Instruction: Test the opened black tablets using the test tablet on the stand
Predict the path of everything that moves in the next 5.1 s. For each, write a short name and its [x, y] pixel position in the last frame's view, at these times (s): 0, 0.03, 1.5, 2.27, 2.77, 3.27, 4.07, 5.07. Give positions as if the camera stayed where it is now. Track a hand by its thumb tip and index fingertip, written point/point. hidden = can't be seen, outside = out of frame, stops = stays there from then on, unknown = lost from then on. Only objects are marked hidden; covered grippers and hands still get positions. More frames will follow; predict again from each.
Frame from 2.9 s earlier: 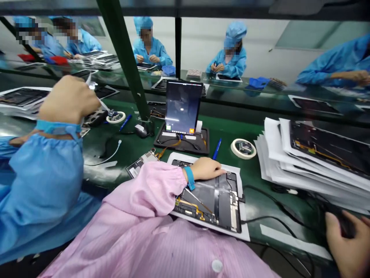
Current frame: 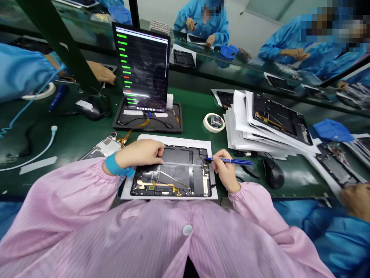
opened black tablet on white sheet: [172, 171] [172, 171] [171, 172] [171, 168] [203, 63] [202, 74] [201, 88] hidden
opened black tablet on white sheet: [280, 117] [280, 117] [280, 117] [280, 117] [280, 117] [280, 117] [280, 117] [182, 159]
blue pen: [230, 161] [230, 161] [186, 118] stops
orange flex ribbon cable: [126, 139] [127, 139] [123, 139] [145, 116] [148, 114] [150, 118] [152, 121] [139, 113]
left hand: [164, 163]/[158, 158] [164, 163]/[158, 159] [158, 162]/[160, 165] [147, 117]/[149, 117] [147, 113]/[149, 115] [152, 116]/[154, 118] [155, 120]/[156, 121] [138, 114]/[141, 114]
right hand: [213, 156]/[215, 160] [213, 156]/[215, 160] [211, 122]/[214, 120] [178, 141]/[183, 143] [213, 62]/[211, 66] unknown

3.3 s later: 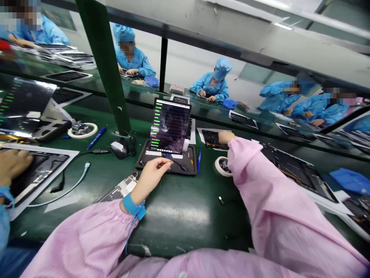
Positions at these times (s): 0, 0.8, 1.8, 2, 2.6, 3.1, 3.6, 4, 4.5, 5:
opened black tablet on white sheet: [212, 123] [210, 133] hidden hidden [145, 124] stops
opened black tablet on white sheet: [298, 171] [298, 171] [194, 211] [190, 210] [189, 212] [190, 212] [189, 210] [190, 215] [194, 217] [200, 215]
orange flex ribbon cable: [170, 161] [171, 164] [162, 158] [170, 183] [175, 196] [176, 198] [177, 198] [178, 196] [146, 180] [146, 180]
left hand: [174, 162]/[173, 162] [176, 165]/[174, 164] [164, 161]/[165, 159] [172, 185]/[173, 184] [173, 196]/[176, 198] [176, 199]/[176, 200] [176, 198]/[177, 200] [176, 196]/[178, 198] [171, 148]/[172, 134] [204, 184]/[200, 183]

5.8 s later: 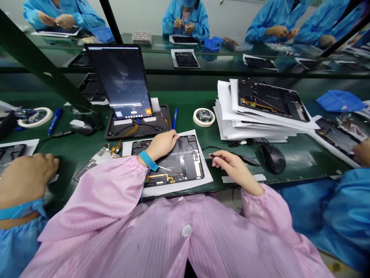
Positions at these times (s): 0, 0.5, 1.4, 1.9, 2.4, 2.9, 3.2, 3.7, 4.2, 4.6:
opened black tablet on white sheet: [169, 161] [171, 166] [172, 166] [176, 166] [176, 167] stops
left hand: [178, 136]/[175, 138] [183, 141]/[180, 144] [183, 142]/[180, 144] [184, 140]/[182, 142] [184, 140]/[182, 142] [183, 141]/[181, 143] [183, 141]/[180, 144] [184, 140]/[182, 141] [118, 113]/[114, 110] [113, 114]/[108, 102]
right hand: [215, 159]/[211, 160] [211, 164]/[205, 162] [208, 163]/[202, 161] [207, 162]/[203, 160] [206, 164]/[203, 162] [214, 162]/[210, 159] [209, 164]/[205, 162] [208, 164]/[205, 161] [207, 162]/[205, 158] [207, 162]/[206, 157]

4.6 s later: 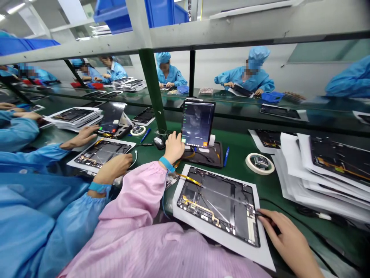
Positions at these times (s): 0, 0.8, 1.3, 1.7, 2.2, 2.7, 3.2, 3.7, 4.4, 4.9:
black USB test cable: [274, 204] [275, 205] [277, 205] [278, 207] [278, 208] [279, 209] [300, 220] [278, 214] [269, 210] [259, 214]
left hand: [181, 142]/[180, 133] [189, 142]/[187, 130] [196, 141]/[198, 128] [213, 158]/[215, 152] [201, 141]/[201, 130] [236, 178]/[230, 177] [236, 178]/[229, 181] [233, 181]/[224, 183] stops
right hand: [260, 219]/[258, 212] [260, 219]/[258, 212] [261, 219]/[258, 213] [260, 220]/[256, 211] [258, 219]/[256, 214] [264, 221]/[255, 216] [263, 207]/[254, 187] [267, 216]/[265, 214] [257, 211]/[259, 215] [252, 218]/[254, 203]

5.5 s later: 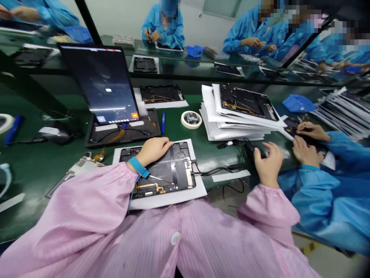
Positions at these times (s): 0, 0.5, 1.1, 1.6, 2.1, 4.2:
opened black tablet on white sheet: [159, 170] [167, 170] [160, 168] [162, 170] [161, 169] [165, 170]
black USB test cable: [205, 172] [205, 172] [205, 172] [195, 161] [198, 158] [206, 148]

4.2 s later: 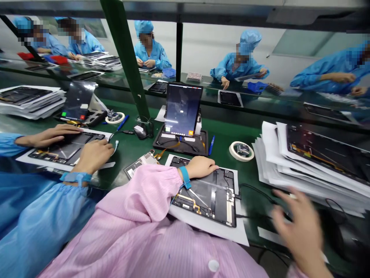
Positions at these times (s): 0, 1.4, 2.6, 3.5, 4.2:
opened black tablet on white sheet: [202, 192] [194, 187] stops
blue pen: [212, 145] [260, 188] [254, 185] [241, 168] [208, 145]
orange flex ribbon cable: [159, 155] [159, 155] [180, 176] [179, 176] [180, 154]
left hand: [220, 168]/[211, 170] [171, 133]/[167, 129] [185, 178]/[179, 178] [180, 176]/[180, 178] [185, 153]/[183, 154]

